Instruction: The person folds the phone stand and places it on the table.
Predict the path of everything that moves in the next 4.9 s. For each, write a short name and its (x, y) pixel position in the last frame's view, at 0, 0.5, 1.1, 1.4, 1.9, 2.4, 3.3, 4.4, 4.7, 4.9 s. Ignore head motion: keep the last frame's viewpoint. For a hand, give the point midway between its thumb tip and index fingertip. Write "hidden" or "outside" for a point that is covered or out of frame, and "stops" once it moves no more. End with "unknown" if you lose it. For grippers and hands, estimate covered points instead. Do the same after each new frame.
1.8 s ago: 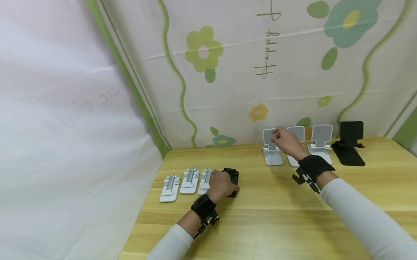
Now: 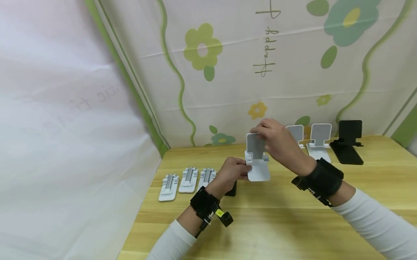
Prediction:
white phone stand: (257, 157) (256, 156) (258, 157) (256, 157) (252, 160) (244, 155) (246, 156) (251, 160) (249, 161) (247, 158)
left hand: (254, 167) (251, 169) (252, 169) (252, 169) (247, 169) (240, 157) (240, 157) (245, 159) (246, 160) (249, 167)
right hand: (257, 135) (254, 142) (255, 143) (255, 138) (254, 144) (247, 163) (252, 152) (257, 158) (256, 163) (254, 164)

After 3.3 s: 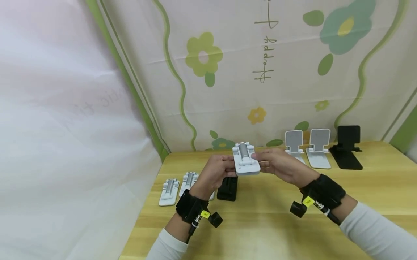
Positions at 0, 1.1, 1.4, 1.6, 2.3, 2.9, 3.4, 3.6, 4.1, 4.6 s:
white phone stand: (246, 159) (250, 162) (248, 163) (247, 161) (222, 158) (180, 159) (179, 162) (180, 162) (177, 165) (177, 165)
white phone stand: (295, 147) (295, 147) (295, 147) (295, 147) (295, 147) (295, 147) (295, 147) (295, 147) (291, 150) (287, 150)
left hand: (240, 160) (245, 163) (246, 163) (249, 170) (224, 166) (181, 167) (178, 168) (178, 166) (199, 162) (214, 155)
right hand: (252, 156) (257, 162) (256, 166) (253, 167) (254, 167) (279, 166) (288, 162) (291, 151) (292, 134) (289, 133)

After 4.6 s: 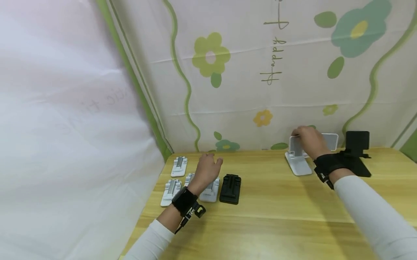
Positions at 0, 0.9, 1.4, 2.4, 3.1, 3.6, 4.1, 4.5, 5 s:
white phone stand: (297, 155) (260, 163) (263, 156) (262, 158) (248, 152) (245, 154) (253, 158) (254, 160) (255, 161)
left hand: (218, 157) (256, 173) (259, 167) (257, 169) (243, 155) (240, 156) (247, 158) (244, 153) (249, 160)
right hand: (296, 136) (262, 140) (260, 144) (261, 137) (250, 160) (249, 163) (258, 157) (259, 159) (260, 160)

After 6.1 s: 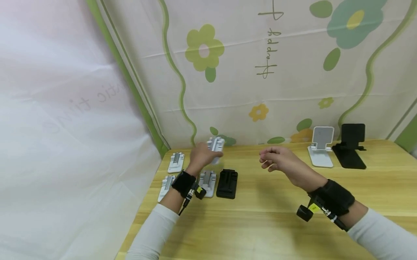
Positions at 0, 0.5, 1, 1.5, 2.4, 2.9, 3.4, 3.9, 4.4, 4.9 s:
white phone stand: (216, 148) (193, 156) (193, 157) (193, 159) stops
white phone stand: (321, 147) (321, 147) (321, 147) (321, 147) (311, 144) (264, 152) (256, 156) (257, 154) (258, 155) (252, 157)
left hand: (217, 157) (194, 161) (194, 164) (194, 163) (208, 148) (255, 164) (253, 165) (256, 164) (256, 164) (249, 161)
right hand: (261, 155) (270, 155) (277, 154) (306, 135) (312, 126) (269, 131) (262, 134) (257, 140) stops

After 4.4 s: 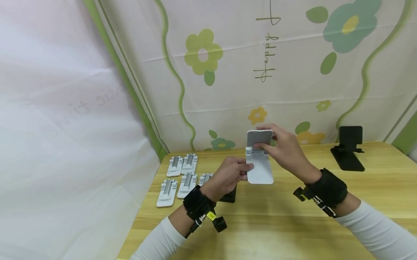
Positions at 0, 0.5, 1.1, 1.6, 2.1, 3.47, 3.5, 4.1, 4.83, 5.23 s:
white phone stand: (259, 156) (253, 158) (245, 152) (248, 154) (252, 158) (255, 157) (255, 157) (214, 153) (210, 161) (209, 161)
left hand: (256, 166) (249, 164) (239, 152) (241, 154) (244, 155) (261, 167) (260, 168) (215, 156) (211, 166) (211, 166)
right hand: (258, 139) (257, 142) (248, 161) (256, 147) (257, 155) (258, 163) (258, 163) (267, 159) (269, 165) (292, 149)

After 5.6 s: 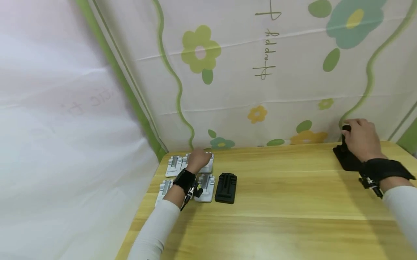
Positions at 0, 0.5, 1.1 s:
black phone stand: (352, 149) (349, 150) (330, 148)
left hand: (207, 160) (226, 175) (240, 168)

